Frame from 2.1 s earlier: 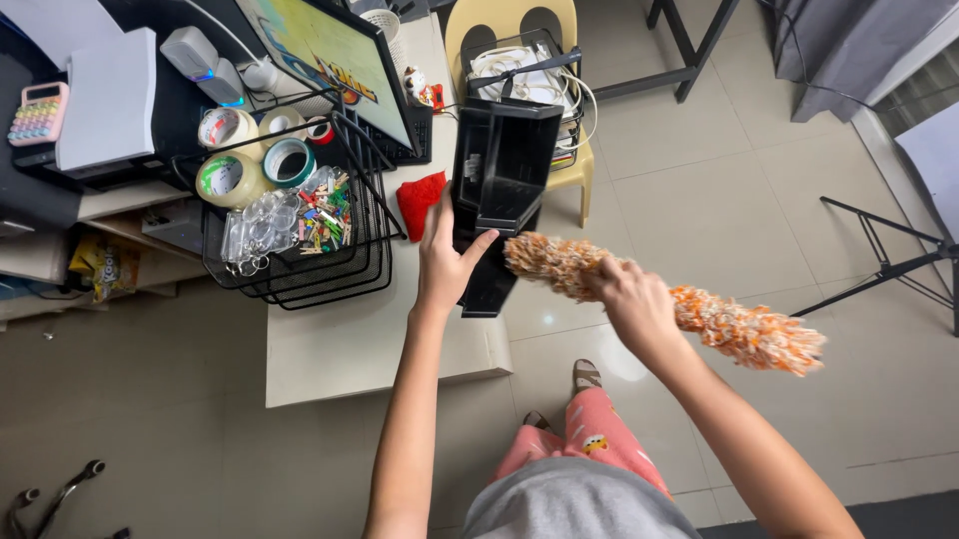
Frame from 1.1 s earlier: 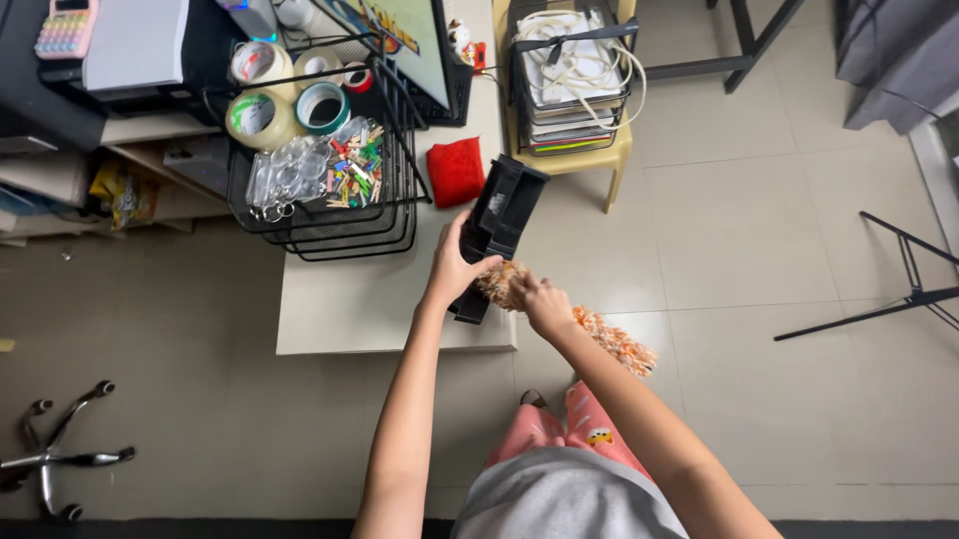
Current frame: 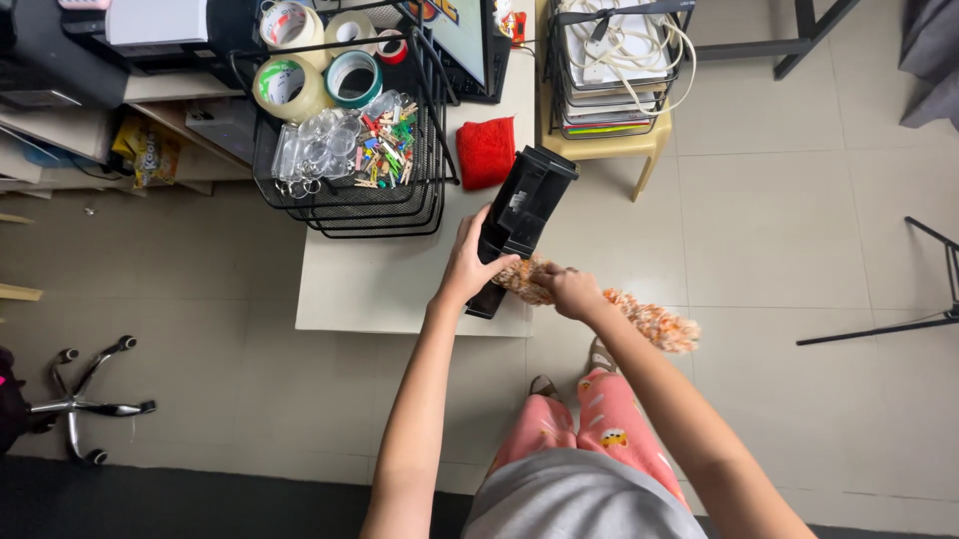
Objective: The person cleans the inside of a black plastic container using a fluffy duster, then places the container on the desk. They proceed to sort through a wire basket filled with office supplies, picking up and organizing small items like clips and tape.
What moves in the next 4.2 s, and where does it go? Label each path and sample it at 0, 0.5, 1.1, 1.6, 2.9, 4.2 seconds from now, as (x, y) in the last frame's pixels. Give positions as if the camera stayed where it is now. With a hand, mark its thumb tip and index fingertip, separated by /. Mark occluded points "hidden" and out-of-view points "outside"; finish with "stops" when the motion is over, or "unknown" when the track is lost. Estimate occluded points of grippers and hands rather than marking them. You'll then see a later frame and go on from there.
orange and white fluffy duster: (596, 302) (583, 312) (604, 303) (677, 314) (615, 262) (621, 264)
left hand: (517, 257)/(488, 202) (517, 259)/(489, 204) (518, 257)/(487, 205) (513, 265)/(481, 211) (503, 269)/(473, 217) (493, 266)/(463, 216)
right hand: (558, 294)/(531, 278) (538, 290)/(521, 274) (555, 287)/(534, 273) (638, 294)/(628, 270) (579, 248)/(562, 222) (592, 262)/(582, 236)

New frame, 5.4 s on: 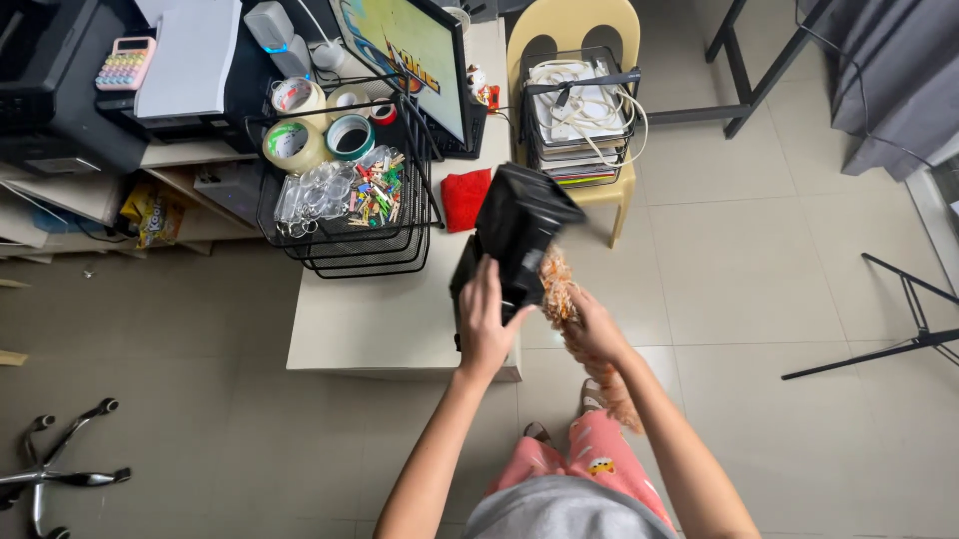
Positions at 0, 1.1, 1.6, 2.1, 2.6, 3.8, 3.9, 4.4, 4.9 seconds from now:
black plastic two-compartment container: (512, 247) (428, 344) (443, 343) (448, 334) stops
orange and white fluffy duster: (587, 340) (556, 347) (548, 325) (500, 332) (371, 398) (337, 341) stops
left hand: (535, 308)/(490, 260) (414, 390)/(409, 382) (452, 387)/(453, 387) (503, 365)/(495, 349) (393, 421)/(367, 411) (296, 290)/(290, 276) (303, 264)/(302, 252) (368, 228)/(369, 214) (433, 257)/(432, 239)
right hand: (569, 322)/(564, 284) (546, 345)/(538, 312) (535, 320)/(537, 285) (489, 324)/(489, 298) (415, 389)/(389, 359) (345, 285)/(339, 276) (358, 251)/(347, 237) (388, 224)/(377, 208) (448, 255)/(441, 231)

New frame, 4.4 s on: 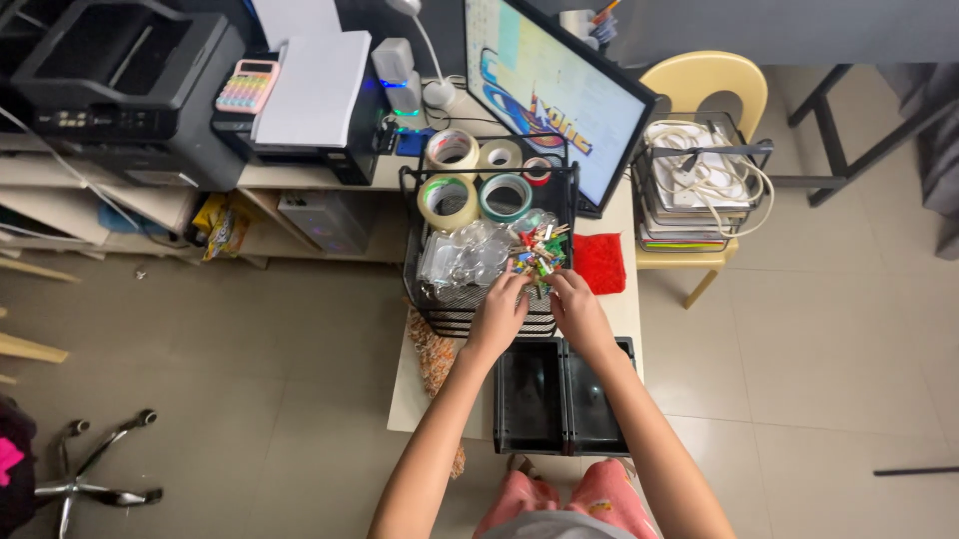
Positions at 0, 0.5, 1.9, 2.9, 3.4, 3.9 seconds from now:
small white plastic basket cup: hidden hidden (599, 84) (613, 96) (736, 158) (666, 300)
small clear plastic box: hidden hidden hidden (607, 102) (729, 172) (666, 310)
left hand: (527, 296)/(530, 280) (611, 344)/(612, 324) (658, 180)/(642, 166) (683, 155)/(671, 147) (745, 191)/(735, 177) (715, 337)/(693, 324)
right hand: (553, 296)/(544, 277) (625, 342)/(620, 315) (667, 165)/(652, 146) (634, 112)/(633, 103) (747, 166)/(740, 156) (677, 306)/(672, 293)

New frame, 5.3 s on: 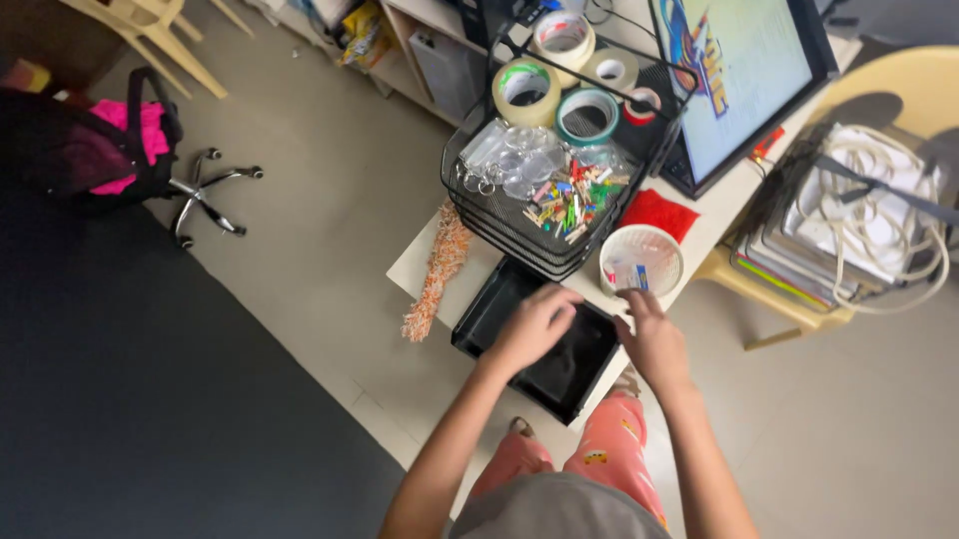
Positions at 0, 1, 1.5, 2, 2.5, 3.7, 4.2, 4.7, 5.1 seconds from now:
small clear plastic box: (634, 275) (630, 257) (628, 249) (571, 260) (528, 237) (482, 231) (473, 223) (501, 222) (509, 234)
clear plastic box lid: hidden hidden (632, 245) (574, 252) (521, 235) (529, 194) (491, 135) (505, 137) (505, 137)
left hand: (574, 314)/(579, 301) (557, 255)/(561, 246) (571, 276)/(576, 262) (568, 276)/(576, 225) (517, 259)/(539, 209) (463, 208)/(496, 211) (454, 202)/(484, 206) (485, 198)/(518, 205) (493, 208)/(527, 214)
right hand: (616, 319)/(620, 296) (626, 264)/(628, 244) (646, 247)/(654, 234) (583, 287)/(588, 258) (513, 270)/(552, 237) (543, 222)/(545, 205) (499, 171)/(508, 152) (579, 227)/(582, 215) (562, 244)/(566, 231)

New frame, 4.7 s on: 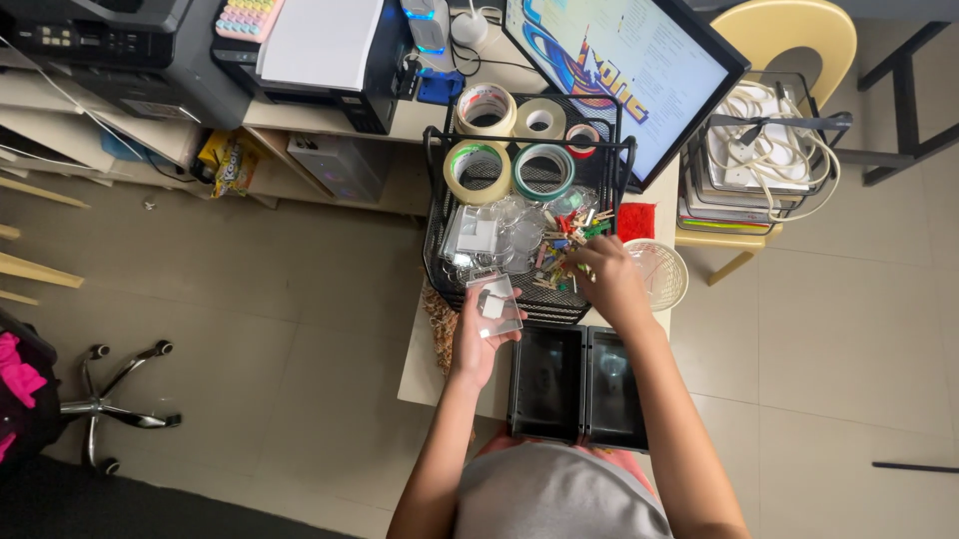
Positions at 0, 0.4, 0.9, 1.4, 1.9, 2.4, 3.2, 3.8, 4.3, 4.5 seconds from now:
small clear plastic box: (494, 304) (508, 310) (516, 312) (518, 311) (519, 312) (522, 310) stops
left hand: (470, 291)/(498, 278) (482, 295)/(511, 282) (492, 299)/(521, 292) (493, 295)/(522, 287) (493, 296)/(523, 286) stops
right hand: (570, 271)/(568, 260) (561, 293)/(559, 280) (530, 307)/(528, 292) (563, 244)/(567, 230) (579, 216)/(576, 205) (559, 254)/(564, 240) (568, 266)/(567, 254) (558, 264)/(565, 249) stops

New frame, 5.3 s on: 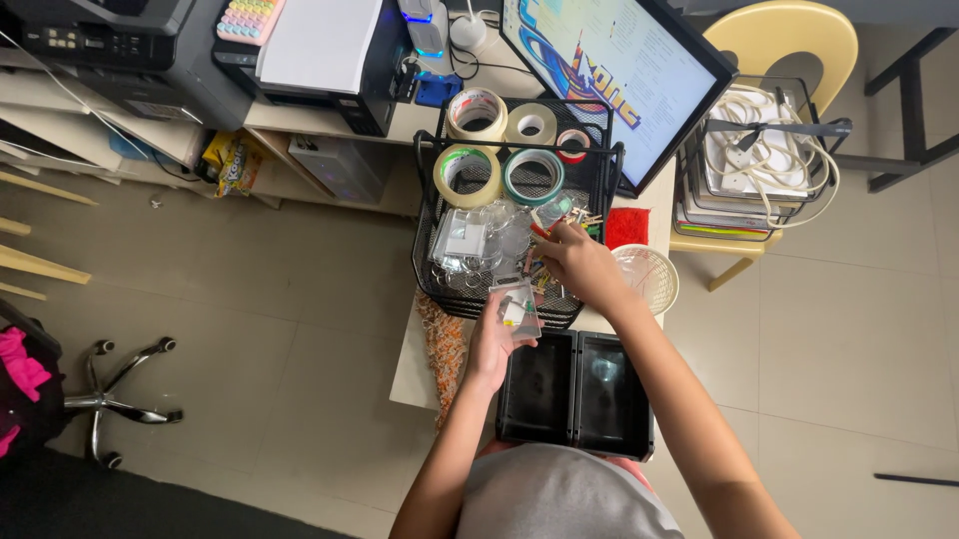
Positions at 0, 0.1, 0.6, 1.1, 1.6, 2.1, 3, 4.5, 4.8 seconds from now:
small clear plastic box: (515, 310) (516, 311) (514, 311) (510, 311) (513, 309) (494, 316) (494, 332) (497, 313) (489, 310)
yellow paper clip: (508, 322) (508, 319) (497, 301) (499, 317) (513, 365) stops
green paper clip: (529, 307) (529, 308) (528, 307) (523, 307) hidden hidden (508, 327) (511, 309) hidden
left hand: (493, 295)/(523, 287) (491, 296)/(522, 289) (489, 296)/(521, 290) (486, 297)/(517, 289) (486, 293)/(514, 289) (469, 304)/(501, 296) (469, 314)/(502, 308) (471, 302)/(502, 292) (463, 304)/(484, 294)
right hand: (545, 265)/(537, 252) (548, 265)/(541, 247) (537, 258)/(541, 248) (536, 264)/(533, 255) (515, 291)/(506, 282) (512, 310)/(508, 301) (531, 251)/(534, 246) (555, 253)/(554, 244) (535, 257)/(534, 247)

